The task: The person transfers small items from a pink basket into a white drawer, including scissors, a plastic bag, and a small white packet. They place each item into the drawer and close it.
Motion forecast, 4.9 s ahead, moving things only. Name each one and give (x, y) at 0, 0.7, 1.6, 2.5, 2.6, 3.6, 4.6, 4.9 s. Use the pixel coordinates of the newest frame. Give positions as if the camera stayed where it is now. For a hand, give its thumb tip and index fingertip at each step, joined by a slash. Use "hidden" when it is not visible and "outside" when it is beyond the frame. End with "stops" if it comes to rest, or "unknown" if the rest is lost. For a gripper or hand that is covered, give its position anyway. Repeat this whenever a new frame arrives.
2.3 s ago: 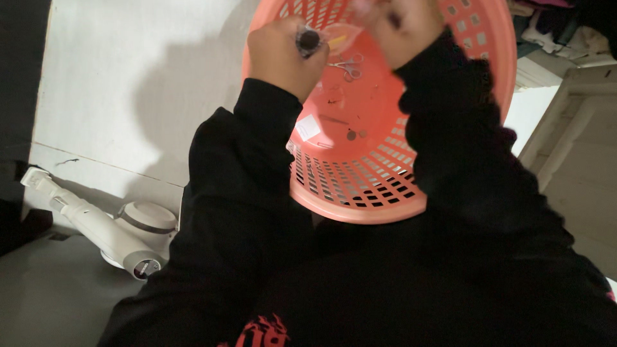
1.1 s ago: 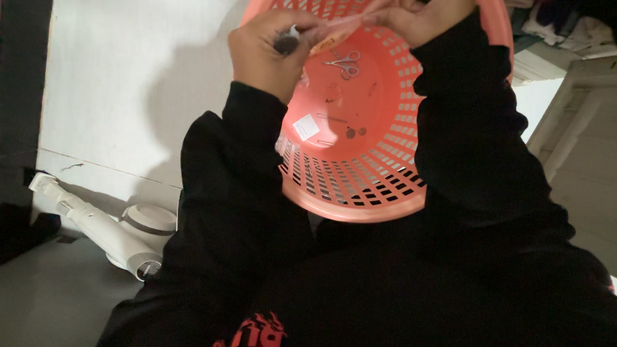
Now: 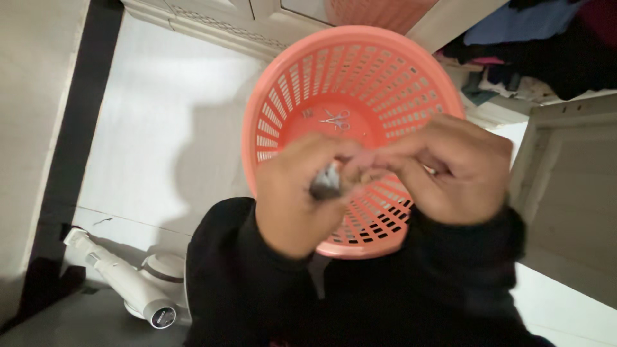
small scissors with light blue handles: (336, 120) (336, 120) hidden (362, 139) (364, 139) (312, 118) (290, 121) (304, 119)
clear zip bag bundle with yellow and dark items: (349, 175) (278, 165) (283, 146) (327, 155) (329, 153) (303, 137) (289, 138) (301, 136)
small black clips: hidden (391, 156) hidden hidden hidden hidden (440, 139) hidden
left hand: (355, 183)/(353, 157) (260, 141)/(275, 158) (266, 137)/(277, 143) (326, 139)/(331, 148) (329, 138)/(335, 148) (319, 132)/(312, 119) (301, 128)/(299, 117) (313, 128)/(309, 112)
right hand: (377, 154)/(381, 151) (394, 109)/(374, 112) (321, 101)/(326, 102) (365, 119)/(347, 137) (368, 120)/(344, 135) (319, 127)/(329, 128) (435, 121)/(435, 119) (342, 128)/(348, 130)

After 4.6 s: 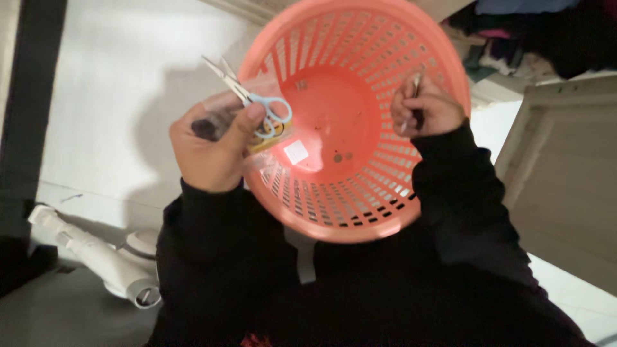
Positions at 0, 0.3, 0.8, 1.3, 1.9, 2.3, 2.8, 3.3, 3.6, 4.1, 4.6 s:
small scissors with light blue handles: (253, 100) (265, 98) (246, 89) (247, 89) (248, 84) (260, 88) (293, 90) (336, 101) (350, 86) (338, 101) (336, 98)
clear zip bag bundle with yellow and dark items: (247, 118) (259, 115) (237, 107) (236, 108) (237, 103) (250, 107) (286, 108) (328, 109) (342, 89) hidden hidden
left hand: (257, 107)/(259, 95) (269, 106)/(267, 89) (251, 104)/(245, 85) (255, 103)/(246, 87) (256, 97)/(247, 77) (268, 100)/(262, 84) (294, 101)/(288, 90) (346, 110)/(344, 100) (350, 90)/(342, 85) (339, 116)/(331, 111) (335, 120)/(329, 116)
right hand: (412, 98)/(412, 96) (324, 110)/(331, 112) (334, 143)/(340, 138) (342, 156)/(344, 148) (338, 153)/(337, 149) (326, 148)/(327, 146) outside (402, 95)/(404, 92) (350, 120)/(357, 115) (352, 100)/(357, 102) (357, 79)/(355, 82)

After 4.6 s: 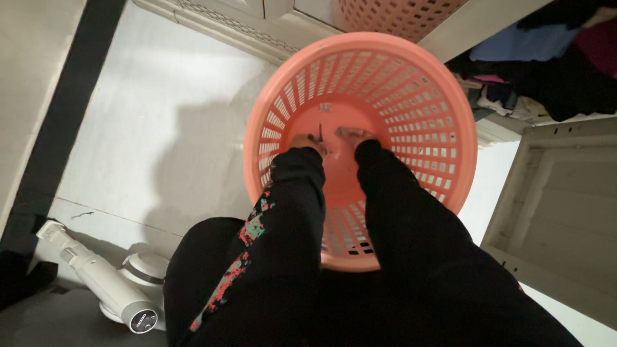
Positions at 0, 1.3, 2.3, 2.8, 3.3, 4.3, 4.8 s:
small scissors with light blue handles: (321, 138) (351, 131) (406, 159) (419, 185) (385, 157) (317, 130) (301, 116)
clear zip bag bundle with yellow and dark items: hidden (348, 136) (397, 160) (410, 185) (376, 160) (313, 142) (299, 128)
left hand: (317, 157)/(313, 153) (354, 136)/(355, 127) (403, 161)/(406, 146) (419, 193)/(424, 174) (388, 167)/(388, 147) (315, 136)/(310, 129) (298, 121)/(300, 108)
right hand: (341, 125)/(339, 127) outside outside outside outside outside/(601, 91) (577, 81)/(554, 102)

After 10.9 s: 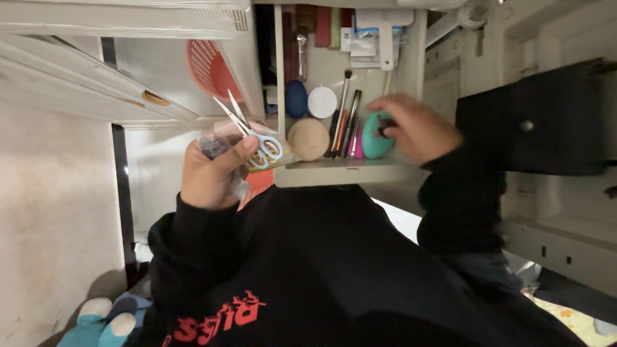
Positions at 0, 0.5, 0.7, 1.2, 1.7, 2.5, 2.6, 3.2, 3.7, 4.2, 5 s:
small scissors with light blue handles: (253, 135) (244, 135) (252, 136) (258, 140) (258, 143) (256, 141) (254, 141) (269, 138) (267, 140) stops
clear zip bag bundle with yellow and dark items: (246, 147) (234, 144) (244, 144) (249, 149) (246, 149) (245, 149) (245, 150) (258, 146) (257, 147) (255, 149) (253, 151)
small black clips: (387, 127) (390, 137) (391, 146) (396, 136) (402, 125) (396, 106) (401, 103) (420, 92) hidden hidden hidden
left hand: (250, 140)/(257, 129) (246, 139)/(251, 127) (250, 142)/(252, 123) (256, 147)/(256, 130) (254, 149)/(262, 135) (253, 146)/(264, 136) (252, 146)/(261, 134) (265, 142)/(274, 131) (266, 145)/(274, 134) (262, 147)/(271, 135) (262, 147)/(268, 136)
right hand: (389, 133)/(370, 114) (391, 142)/(381, 131) (392, 154)/(383, 146) (392, 138)/(380, 132) (407, 132)/(398, 121) (396, 117)/(392, 106) (399, 112)/(391, 99) (410, 102)/(405, 100) (402, 116)/(398, 111) (392, 111)/(394, 112) (396, 147)/(389, 146)

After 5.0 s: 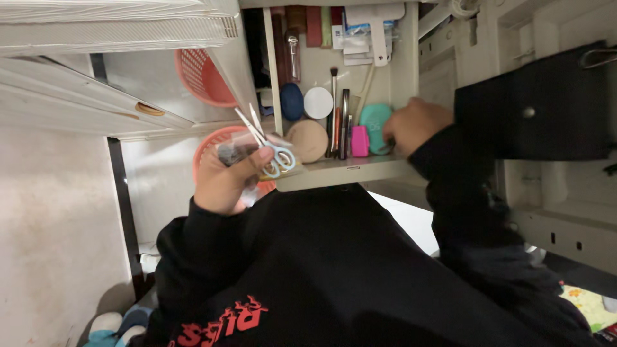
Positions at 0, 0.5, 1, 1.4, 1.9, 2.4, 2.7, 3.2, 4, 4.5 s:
small scissors with light blue handles: (268, 147) (300, 137) (324, 121) (330, 108) (382, 101) (349, 115) (342, 111) (340, 105) (335, 128) (333, 131)
clear zip bag bundle with yellow and dark items: (258, 156) (291, 145) (305, 136) (306, 121) (271, 113) (252, 134) (288, 140) (315, 137) (282, 140) (280, 137)
left hand: (267, 152)/(273, 141) (299, 143)/(304, 136) (324, 127)/(324, 121) (331, 115)/(323, 112) (268, 94)/(272, 91) (251, 120)/(254, 115) (296, 132)/(295, 127) (328, 122)/(325, 118) (284, 124)/(282, 121) (283, 119)/(283, 118)
right hand: (398, 142)/(391, 141) (368, 130)/(364, 124) (331, 137)/(345, 121) (340, 120)/(343, 111) (390, 108)/(389, 102) (365, 106)/(359, 102) (372, 105)/(365, 92) (342, 126)/(352, 94) (345, 114)/(332, 122) (349, 105)/(340, 102)

